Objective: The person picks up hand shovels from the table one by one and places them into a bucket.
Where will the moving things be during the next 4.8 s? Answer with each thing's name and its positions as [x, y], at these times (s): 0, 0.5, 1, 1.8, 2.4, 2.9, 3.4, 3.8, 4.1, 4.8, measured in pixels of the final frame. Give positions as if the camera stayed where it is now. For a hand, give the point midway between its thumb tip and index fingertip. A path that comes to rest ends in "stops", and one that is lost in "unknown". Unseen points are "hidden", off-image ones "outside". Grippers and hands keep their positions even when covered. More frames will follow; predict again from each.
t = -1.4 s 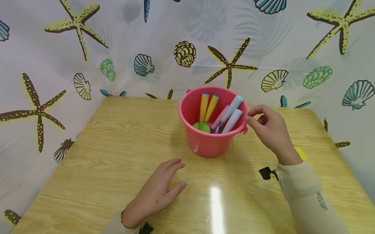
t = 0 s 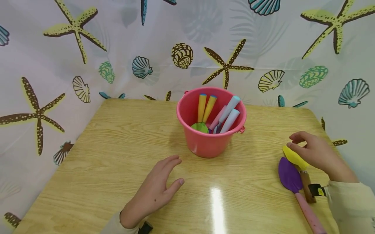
yellow shovel with wooden handle: [303, 170] [303, 170] [303, 169] [304, 169] [307, 166] [306, 155] [306, 144] [308, 131] [306, 127] [304, 119]
right hand: [285, 140] [297, 155] [299, 172] [301, 175] [302, 171] unknown

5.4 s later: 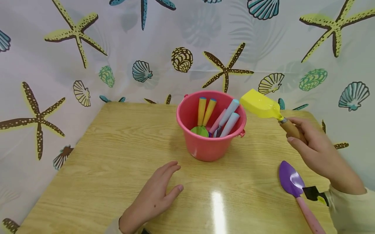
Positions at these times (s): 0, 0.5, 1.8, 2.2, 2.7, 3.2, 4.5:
yellow shovel with wooden handle: [280, 118] [257, 126] [241, 130] [240, 128] [236, 125] [230, 122] [220, 130]
right hand: [282, 128] [260, 135] [249, 137] [250, 135] [245, 131] [240, 129] [236, 124]

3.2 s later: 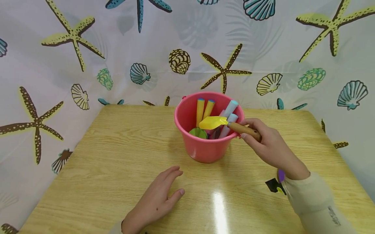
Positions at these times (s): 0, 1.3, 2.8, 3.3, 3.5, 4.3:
yellow shovel with wooden handle: [228, 124] [219, 131] [216, 135] stops
right hand: [238, 130] [234, 125] [236, 123] [249, 123] [255, 131] [279, 163]

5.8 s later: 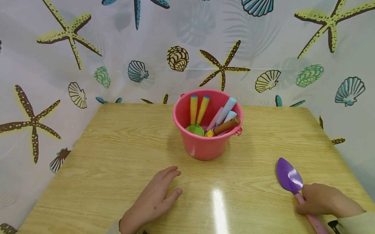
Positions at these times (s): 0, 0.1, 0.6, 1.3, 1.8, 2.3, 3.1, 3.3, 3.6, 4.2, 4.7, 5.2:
purple shovel with pink handle: [296, 193] [296, 191] [292, 181] [290, 174] [287, 163] [290, 136] [273, 121] [265, 117] [255, 112] [233, 113] [223, 128] [221, 128]

